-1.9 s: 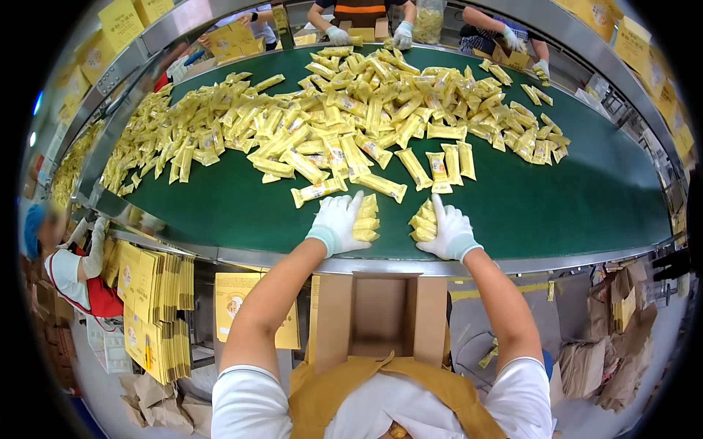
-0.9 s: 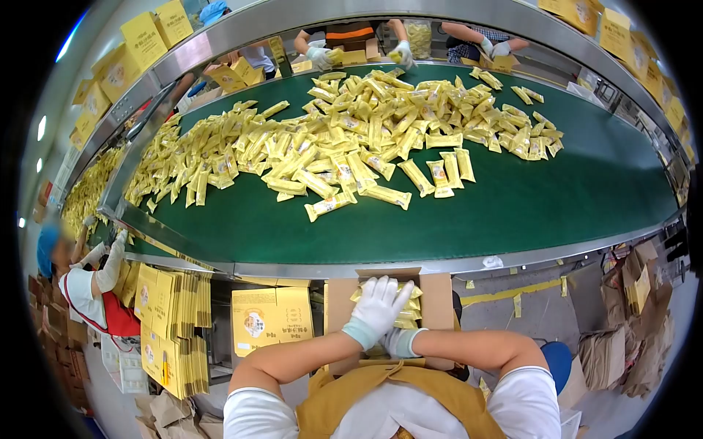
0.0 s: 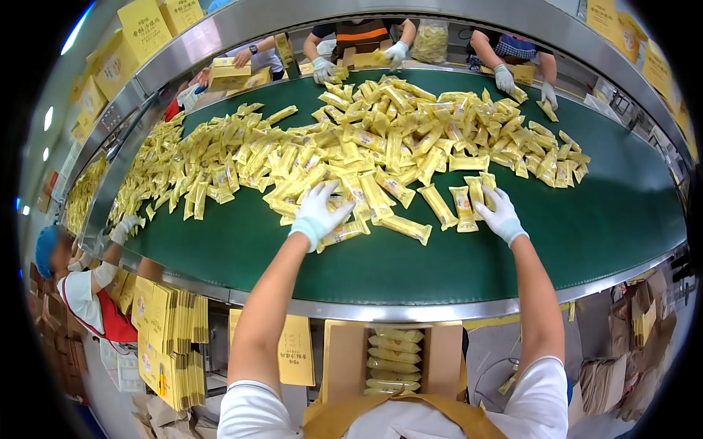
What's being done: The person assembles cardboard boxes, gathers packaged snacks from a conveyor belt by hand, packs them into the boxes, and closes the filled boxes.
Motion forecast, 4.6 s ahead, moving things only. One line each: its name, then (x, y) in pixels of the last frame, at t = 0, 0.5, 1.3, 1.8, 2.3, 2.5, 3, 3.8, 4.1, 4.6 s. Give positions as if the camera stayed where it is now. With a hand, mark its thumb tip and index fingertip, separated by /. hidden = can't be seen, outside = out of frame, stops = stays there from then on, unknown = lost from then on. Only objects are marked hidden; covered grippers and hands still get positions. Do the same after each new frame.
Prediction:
bunch of yellow snack packets: (335, 203) (360, 229) (383, 251) (373, 233) (337, 239) (333, 255) (342, 259) (376, 274) (374, 274) (309, 304)
bunch of yellow snack packets: (470, 201) (421, 230) (450, 260) (438, 264) (420, 274) (424, 284) (446, 247) (428, 283) (425, 283) (353, 384)
left hand: (354, 209)/(340, 185) (376, 238)/(373, 213) (377, 269)/(366, 248) (369, 259)/(353, 246) (328, 251)/(327, 230) (339, 274)/(329, 238) (350, 282)/(340, 247) (368, 302)/(372, 248) (370, 304)/(367, 242) (334, 340)/(287, 261)
right hand: (474, 206)/(482, 188) (405, 238)/(414, 213) (463, 278)/(467, 268) (427, 293)/(443, 280) (435, 279)/(431, 269) (422, 303)/(432, 267) (434, 265)/(457, 250) (430, 310)/(439, 257) (426, 308)/(447, 253) (376, 388)/(348, 357)

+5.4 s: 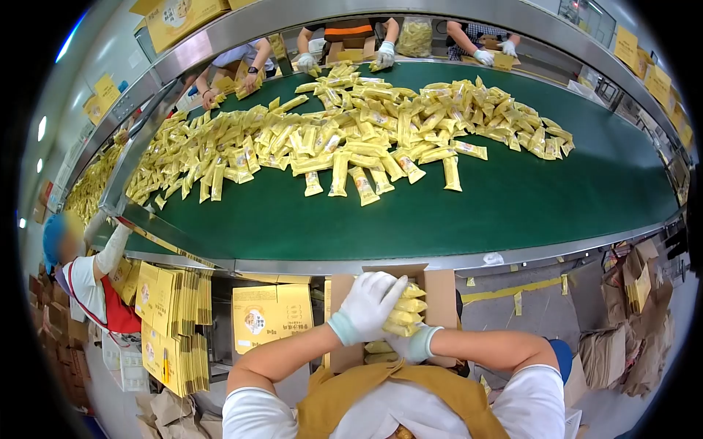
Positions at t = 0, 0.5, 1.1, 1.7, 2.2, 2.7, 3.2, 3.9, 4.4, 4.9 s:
bunch of yellow snack packets: (403, 308) (394, 295) (373, 293) (373, 293) (373, 293) (373, 293) (373, 293) (373, 293) (373, 293) hidden
bunch of yellow snack packets: (384, 349) (380, 345) (378, 336) (378, 336) (378, 336) (378, 336) (378, 336) (378, 336) (378, 336) hidden
bunch of yellow snack packets: hidden hidden hidden (344, 229) (400, 226) (353, 211) (371, 233) (353, 236) (306, 221) (348, 296)
bunch of yellow snack packets: hidden hidden (392, 157) (415, 199) (442, 194) (406, 200) (418, 197) (418, 222) (361, 298) (345, 347)
left hand: (397, 319)/(406, 277) (386, 321)/(405, 278) (348, 165)/(328, 148) (342, 238)/(341, 216) (386, 231)/(400, 221) (352, 221)/(357, 204) (362, 234)/(371, 228) (352, 259)/(354, 216) (324, 248)/(303, 202) (354, 330)/(349, 257)
right hand: (390, 348)/(375, 331) (392, 344)/(384, 332) (381, 169)/(390, 150) (410, 223)/(406, 193) (451, 213)/(451, 192) (417, 216)/(424, 206) (433, 208)/(432, 200) (422, 243)/(428, 201) (378, 311)/(357, 271) (348, 337)/(332, 317)

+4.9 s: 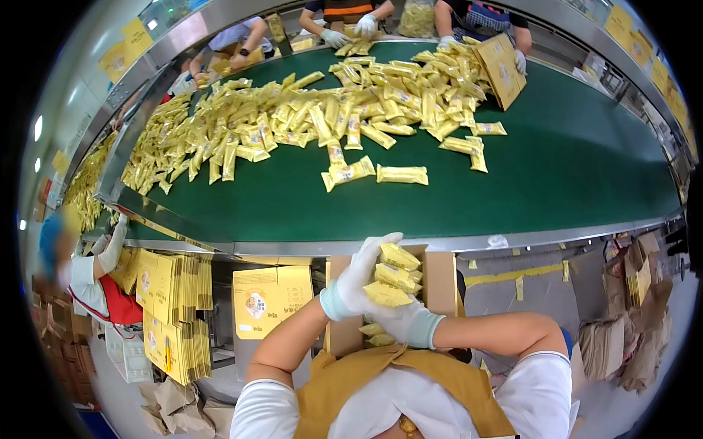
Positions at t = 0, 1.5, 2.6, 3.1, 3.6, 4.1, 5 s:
yellow cardboard box: (392, 303) (385, 305) outside hidden hidden hidden hidden
bunch of yellow snack packets: (394, 275) (383, 286) hidden hidden hidden hidden hidden
heap of yellow snack packets: hidden (368, 133) (368, 133) (368, 133) (365, 134) (378, 139) (340, 171)
left hand: (400, 312)/(394, 235) (397, 319)/(397, 276) outside outside (304, 129)/(297, 125) (343, 111)/(346, 108) (305, 272)/(300, 269)
right hand: (379, 320)/(363, 299) (396, 265)/(401, 259) outside outside (503, 126)/(505, 124) (409, 113)/(415, 107) (445, 246)/(449, 256)

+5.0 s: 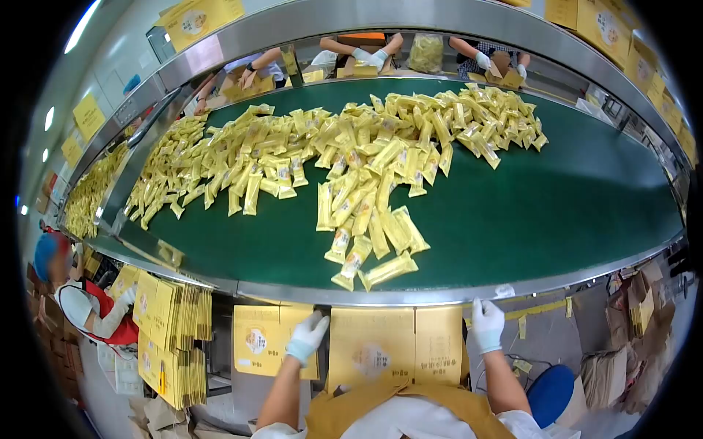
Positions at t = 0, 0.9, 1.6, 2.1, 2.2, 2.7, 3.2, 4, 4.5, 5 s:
yellow cardboard box: (395, 347) (442, 359) (442, 359) (381, 358) (382, 356) (387, 355) (417, 349) (373, 362) (371, 344) (366, 342)
left hand: (328, 319)/(320, 315) (364, 417)/(387, 412) (372, 424)/(368, 414) (378, 377)/(363, 369) (380, 371)/(376, 363) (388, 391)/(405, 341) (361, 356)/(368, 305) (344, 346)/(342, 342) (334, 333)/(333, 314) (362, 213)/(356, 195)
right hand: (471, 299)/(472, 307) (518, 320)/(521, 301) (487, 336)/(499, 318) (403, 377)/(420, 355) (397, 394)/(415, 356) (403, 359)/(454, 309) (470, 330)/(464, 318) (402, 363)/(428, 331) (413, 335)/(421, 316) (365, 252)/(370, 225)

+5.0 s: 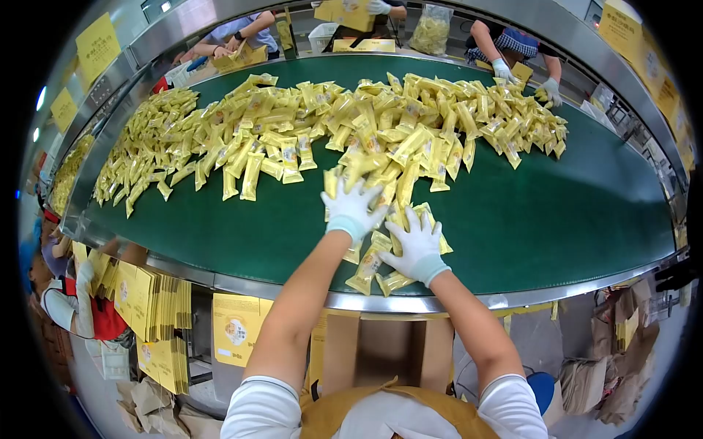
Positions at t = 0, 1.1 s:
heap of yellow snack packets: (382, 214) (387, 231)
left hand: (385, 210)/(376, 188) (362, 231)/(343, 212)
right hand: (385, 255)/(391, 224) (442, 248)/(450, 232)

